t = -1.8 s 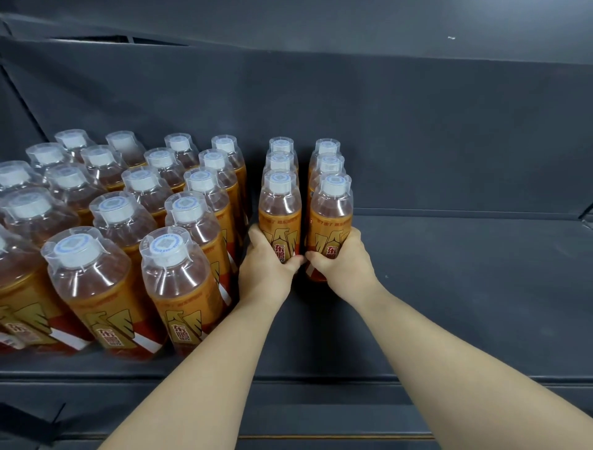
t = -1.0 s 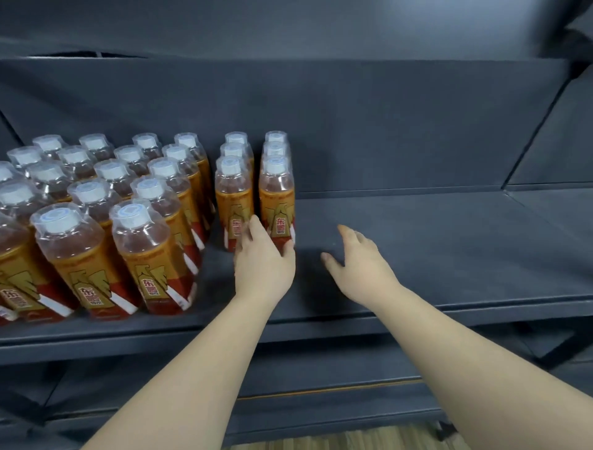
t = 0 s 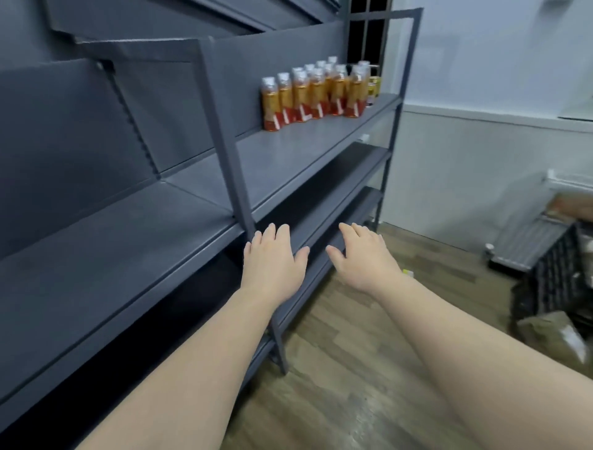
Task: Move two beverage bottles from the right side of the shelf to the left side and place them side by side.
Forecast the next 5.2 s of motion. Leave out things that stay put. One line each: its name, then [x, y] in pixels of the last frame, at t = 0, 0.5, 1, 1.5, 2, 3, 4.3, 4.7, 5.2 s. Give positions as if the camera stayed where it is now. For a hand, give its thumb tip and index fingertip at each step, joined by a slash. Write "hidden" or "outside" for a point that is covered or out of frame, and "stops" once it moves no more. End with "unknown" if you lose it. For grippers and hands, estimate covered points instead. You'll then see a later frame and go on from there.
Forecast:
left hand: [303, 246]/[285, 234] [355, 184]/[342, 173] [370, 162]/[357, 154] [367, 134]/[353, 128] [326, 117]/[312, 111] [278, 113]/[256, 110] [269, 115]/[251, 113] stops
right hand: [329, 244]/[342, 224] [371, 187]/[385, 177] [385, 164]/[395, 156] [382, 135]/[387, 126] [337, 116]/[340, 107] [283, 110]/[287, 99] [275, 111]/[283, 103] stops

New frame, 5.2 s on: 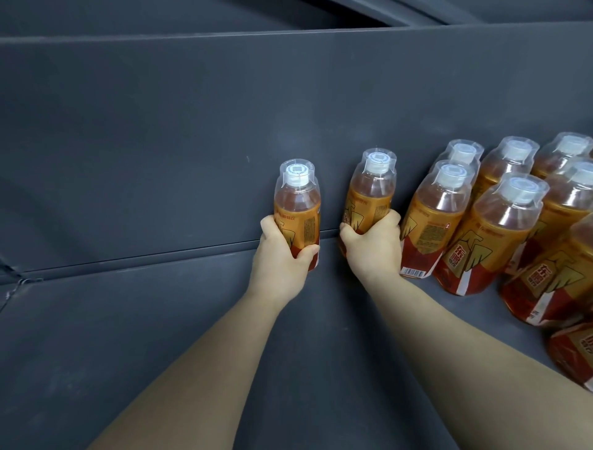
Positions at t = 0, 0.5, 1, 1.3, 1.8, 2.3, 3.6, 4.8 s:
orange drink bottle with clear cap: [297, 214] [277, 230] [233, 308] outside hidden hidden hidden hidden
orange drink bottle with clear cap: [369, 200] [341, 229] [316, 293] [285, 410] outside hidden hidden outside
left hand: [316, 243]/[284, 222] [298, 257]/[263, 228] [259, 341]/[211, 299] outside unknown
right hand: [344, 220]/[379, 213] [313, 245]/[351, 231] [282, 325]/[334, 306] outside/[309, 412] outside unknown

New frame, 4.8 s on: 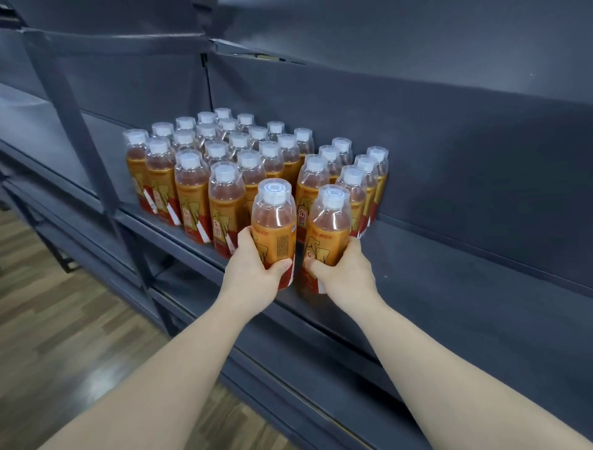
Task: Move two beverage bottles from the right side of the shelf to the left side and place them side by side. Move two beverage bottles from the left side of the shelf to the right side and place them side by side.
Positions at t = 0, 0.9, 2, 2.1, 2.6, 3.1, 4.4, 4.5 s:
orange drink bottle with clear cap: [274, 233] [276, 210] [281, 210] [283, 208] [288, 206] [288, 208] [298, 228] [298, 228]
orange drink bottle with clear cap: [327, 238] [316, 231] [320, 228] [321, 228] [325, 226] [327, 227] [339, 243] [339, 243]
left hand: [288, 256]/[260, 226] [296, 239]/[270, 210] [298, 247]/[275, 213] [300, 246]/[277, 211] [304, 245]/[282, 209] [302, 246]/[281, 210] [433, 385]/[414, 329] outside/[485, 386]
right hand: [305, 254]/[336, 236] [299, 250]/[343, 234] [307, 247]/[347, 233] [309, 248]/[347, 234] [309, 246]/[344, 233] [311, 248]/[344, 235] [475, 433]/[515, 409] outside

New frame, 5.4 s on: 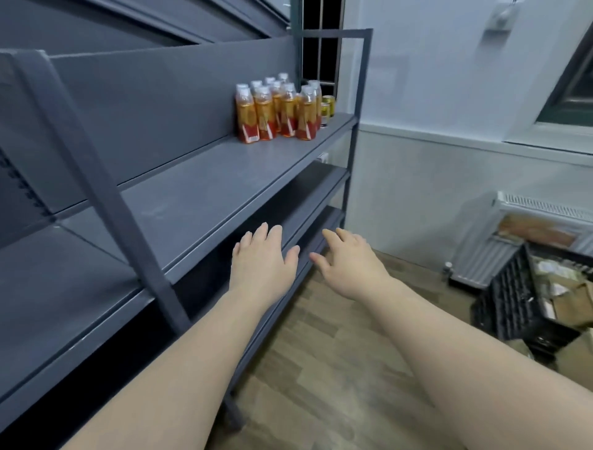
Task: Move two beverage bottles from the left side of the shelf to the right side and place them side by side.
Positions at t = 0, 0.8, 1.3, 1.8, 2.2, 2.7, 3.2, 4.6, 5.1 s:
orange drink bottle with clear cap: [289, 110] [289, 110] [289, 110] [289, 110] [289, 110] [289, 108] [286, 110] [267, 127] [259, 157]
orange drink bottle with clear cap: [307, 113] [307, 113] [307, 113] [307, 113] [307, 113] [308, 114] [310, 113] [289, 122] [279, 146]
left hand: [293, 245]/[275, 226] [330, 168]/[317, 159] [311, 146]/[297, 140] [296, 131]/[284, 125] [295, 126]/[280, 116] [296, 122]/[277, 112] [298, 118]/[275, 108] [279, 132]/[258, 125] [274, 163]/[245, 159]
right hand: [313, 251]/[325, 229] [346, 174]/[353, 164] [326, 152]/[332, 143] [311, 135]/[321, 123] [299, 122]/[312, 111] [300, 121]/[311, 113] [304, 122]/[313, 114] [284, 132]/[290, 123] [277, 161]/[282, 148]

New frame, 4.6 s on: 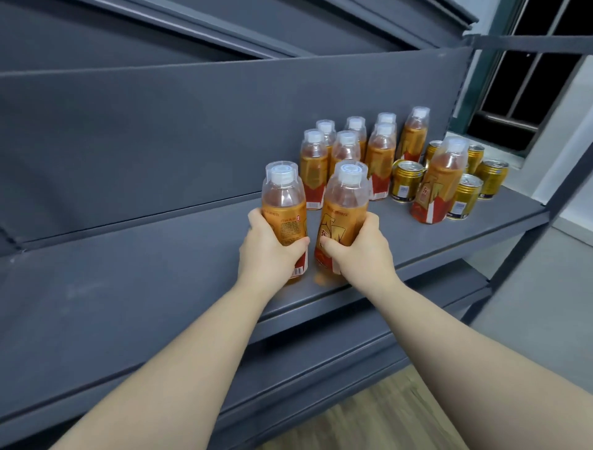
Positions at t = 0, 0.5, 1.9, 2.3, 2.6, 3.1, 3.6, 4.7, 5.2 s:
orange drink bottle with clear cap: [285, 220] [183, 304] hidden hidden hidden hidden hidden hidden hidden
orange drink bottle with clear cap: [343, 217] [248, 290] hidden hidden hidden hidden hidden hidden hidden
left hand: [309, 233]/[272, 212] [216, 322]/[164, 293] unknown
right hand: [320, 236]/[351, 216] [229, 318]/[263, 286] unknown

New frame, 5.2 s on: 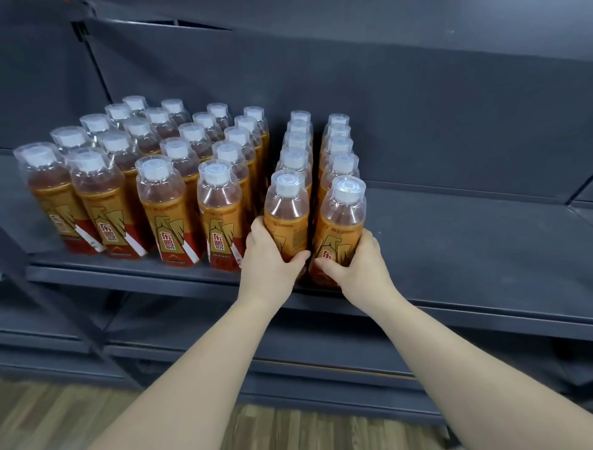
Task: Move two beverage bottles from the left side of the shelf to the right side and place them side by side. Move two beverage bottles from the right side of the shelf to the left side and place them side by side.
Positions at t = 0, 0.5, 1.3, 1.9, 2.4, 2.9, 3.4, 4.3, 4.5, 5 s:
left hand: [309, 250]/[265, 216] [300, 258]/[262, 222] [306, 253]/[267, 221] [305, 258]/[265, 221] [305, 258]/[264, 221] [308, 260]/[265, 219] [310, 284]/[278, 251] outside outside outside
right hand: [315, 257]/[345, 229] [318, 259]/[347, 226] [314, 250]/[345, 231] [313, 251]/[344, 230] [313, 253]/[344, 230] [310, 258]/[355, 229] [373, 292]/[400, 260] outside outside outside

